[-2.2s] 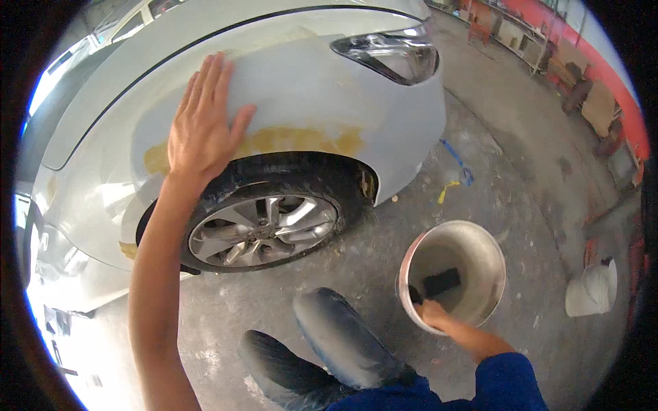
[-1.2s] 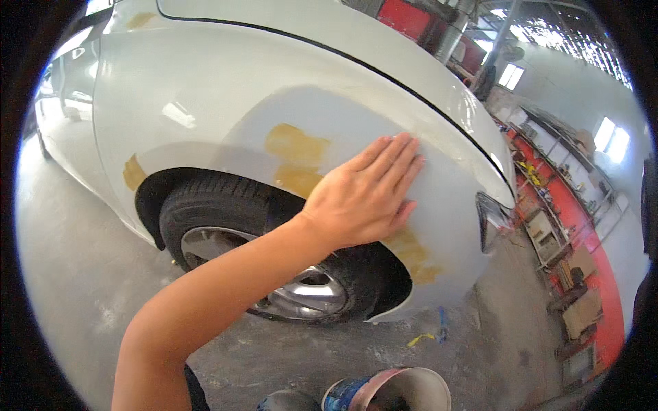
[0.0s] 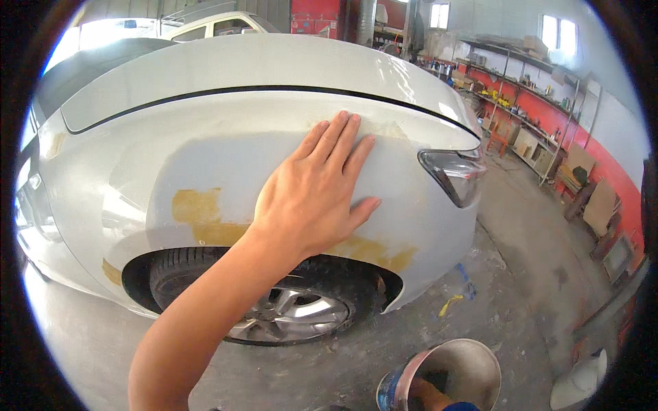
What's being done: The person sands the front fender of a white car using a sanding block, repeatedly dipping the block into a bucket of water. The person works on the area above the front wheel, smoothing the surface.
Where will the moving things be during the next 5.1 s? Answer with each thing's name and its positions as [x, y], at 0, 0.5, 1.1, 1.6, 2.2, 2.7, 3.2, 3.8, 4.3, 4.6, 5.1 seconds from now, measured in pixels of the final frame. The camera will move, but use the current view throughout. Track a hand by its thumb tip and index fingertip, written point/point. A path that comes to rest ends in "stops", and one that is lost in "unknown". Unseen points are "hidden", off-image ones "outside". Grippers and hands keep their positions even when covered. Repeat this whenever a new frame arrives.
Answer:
black sandpaper sheet with white residue: [454, 363] [447, 370] [453, 294] [436, 320] [436, 321] [443, 320] [441, 316] [359, 313] [336, 330] [363, 323] [490, 357]
dark gray sandpaper sheet: hidden hidden hidden hidden hidden hidden hidden hidden hidden outside [286, 407]
left hand: [374, 199]/[366, 135] [374, 194]/[367, 134] [368, 190]/[361, 131] [408, 243]/[416, 189] [397, 279]/[413, 233] [355, 225]/[365, 158] [242, 231]/[206, 181] [322, 341]/[311, 322] [304, 367]/[306, 355] [268, 365]/[266, 351] outside
right hand: [402, 371]/[396, 371] [455, 356]/[445, 357] [455, 298]/[459, 298] [437, 325]/[441, 327] [439, 325]/[442, 328] [446, 323]/[449, 327] [441, 322]/[447, 327] [358, 319]/[360, 316] [334, 334]/[331, 314] [365, 329]/[364, 312] [492, 362]/[499, 348]

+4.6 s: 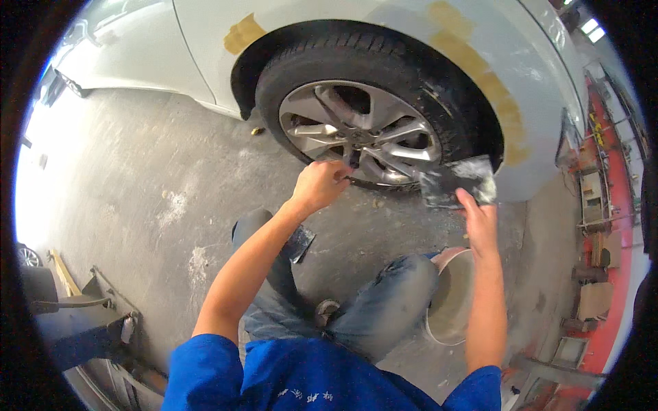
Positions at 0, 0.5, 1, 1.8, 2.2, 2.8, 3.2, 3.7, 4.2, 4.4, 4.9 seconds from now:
black sandpaper sheet with white residue: [458, 183] [491, 290] [502, 317] [423, 268] [452, 259] [503, 241] [561, 67] [411, 20] [461, 47] [414, 25] [437, 35]
dark gray sandpaper sheet: [299, 244] [297, 242] [422, 201] hidden hidden hidden hidden hidden hidden hidden hidden
left hand: [342, 184]/[346, 171] [293, 254]/[281, 242] [420, 208]/[415, 197] [503, 105]/[511, 94] [430, 7]/outside [449, 15]/outside [375, 21]/outside [370, 19]/outside stops
right hand: [459, 188]/[461, 176] [491, 294]/[499, 288] [502, 321]/[508, 317] [432, 255]/[429, 254] [428, 243]/[424, 243] [497, 235]/[491, 228] [559, 73]/[554, 59] [433, 30]/outside [470, 49]/[453, 14] [437, 30]/outside [461, 49]/[443, 5]

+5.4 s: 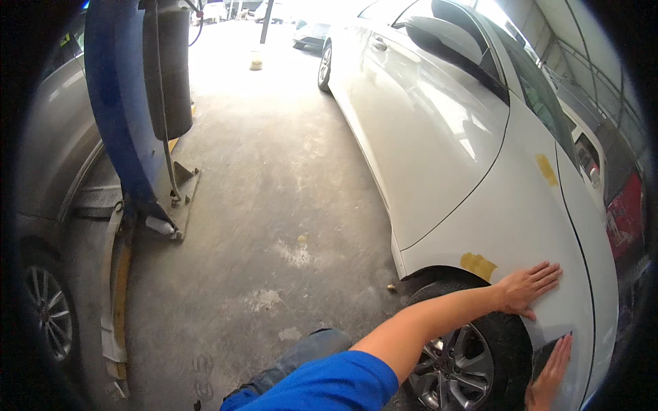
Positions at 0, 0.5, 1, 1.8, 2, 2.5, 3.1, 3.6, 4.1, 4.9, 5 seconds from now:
black sandpaper sheet with white residue: [546, 357] [562, 356] [509, 362] [542, 376] [571, 367] [537, 358] [531, 330] [534, 347] [533, 358] [502, 316] [508, 320]
left hand: [529, 323]/[557, 279] [538, 352]/[566, 313] [494, 357]/[518, 337] [514, 324]/[513, 318] [548, 277]/[554, 262] [555, 300]/[571, 273] [551, 299]/[566, 270] [546, 301]/[563, 273] [548, 304]/[565, 278] [530, 286]/[551, 270] [531, 286]/[552, 269]
right hand: [542, 363]/[564, 337] [563, 357]/[573, 338] [503, 374]/[510, 365] [542, 372]/[538, 368] [569, 362]/[584, 344] [540, 360]/[555, 339] [532, 340]/[551, 314] [537, 355]/[551, 332] [540, 359]/[555, 337] [519, 331]/[529, 306] [521, 332]/[530, 306]

